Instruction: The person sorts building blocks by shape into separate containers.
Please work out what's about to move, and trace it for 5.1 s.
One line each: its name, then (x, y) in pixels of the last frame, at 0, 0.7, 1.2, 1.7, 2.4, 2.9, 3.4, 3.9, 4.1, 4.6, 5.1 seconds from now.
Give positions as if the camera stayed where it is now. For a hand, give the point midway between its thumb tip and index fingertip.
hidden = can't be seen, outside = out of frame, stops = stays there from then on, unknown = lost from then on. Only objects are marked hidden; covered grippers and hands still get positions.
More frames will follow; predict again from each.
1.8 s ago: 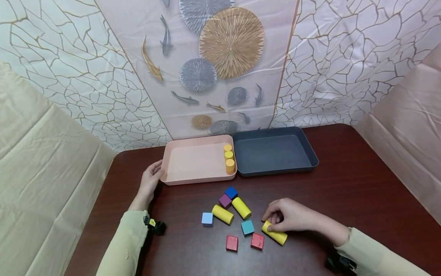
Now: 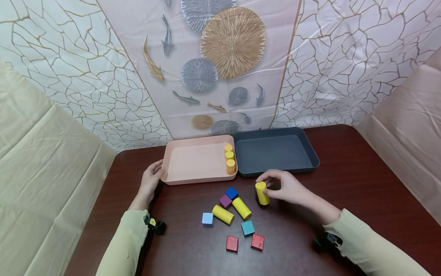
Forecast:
yellow cylinder block: (263, 193) (249, 178) (238, 170) (228, 165) (222, 164) (219, 165) stops
right hand: (264, 186) (253, 172) (243, 163) (232, 159) (227, 159) (222, 161) (221, 164) (222, 166) (222, 165) (223, 163) (224, 161)

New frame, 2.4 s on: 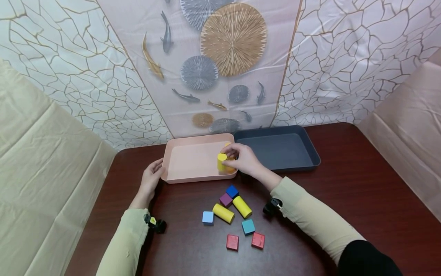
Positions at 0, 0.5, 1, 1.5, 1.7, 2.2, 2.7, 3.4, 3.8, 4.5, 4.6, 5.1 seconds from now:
right hand: (227, 158) (223, 160) (222, 163) (222, 164) (223, 164) (223, 161) (224, 159) (227, 159) (231, 162) (236, 169) (237, 171) (239, 180)

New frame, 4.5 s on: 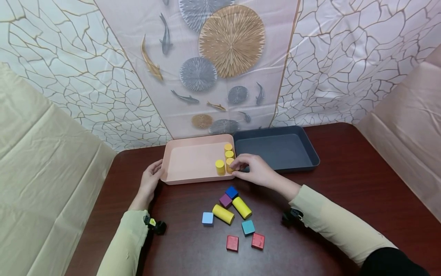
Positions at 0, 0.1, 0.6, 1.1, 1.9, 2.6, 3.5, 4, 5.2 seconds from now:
yellow cylinder block: (242, 208) (242, 208) (242, 208) (242, 208) (242, 208) (242, 207) (245, 206) (247, 204) (242, 187)
right hand: (236, 170) (236, 172) (239, 180) (242, 185) (242, 193) (241, 197) (245, 201) (246, 200) (242, 181)

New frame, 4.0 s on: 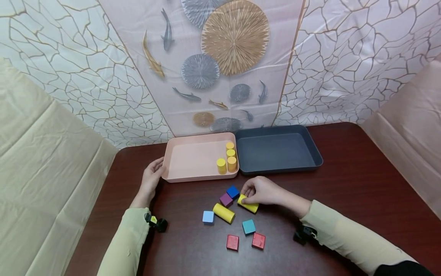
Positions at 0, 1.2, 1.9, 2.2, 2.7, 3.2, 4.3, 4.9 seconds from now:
yellow cylinder block: (248, 203) (244, 186) (233, 168) (230, 160) (225, 151) (223, 150) (222, 153) (221, 155)
right hand: (247, 199) (243, 181) (237, 163) (234, 155) (231, 146) (228, 145) (226, 151) (227, 152)

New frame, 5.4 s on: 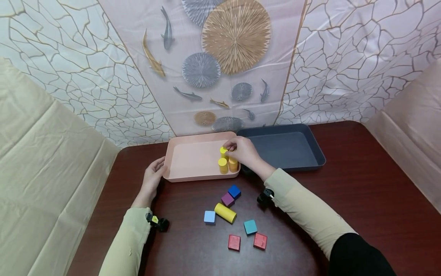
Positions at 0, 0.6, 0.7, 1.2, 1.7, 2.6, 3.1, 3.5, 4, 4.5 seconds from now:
right hand: (229, 151) (229, 149) (230, 149) (234, 149) (234, 157) (233, 178) (233, 192) (232, 201) (235, 207) (235, 213)

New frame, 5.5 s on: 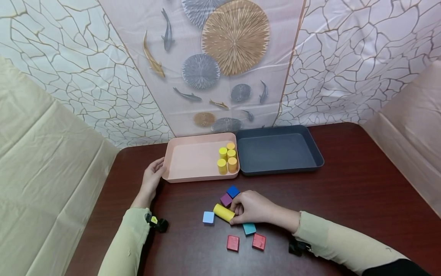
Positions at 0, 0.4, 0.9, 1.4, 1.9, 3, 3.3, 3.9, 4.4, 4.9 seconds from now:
yellow cylinder block: (224, 213) (224, 212) (223, 210) (221, 207) (219, 202) (216, 176) (215, 172) (214, 165) stops
right hand: (236, 217) (236, 215) (235, 210) (233, 205) (230, 198) (225, 172) (223, 168) (219, 160) stops

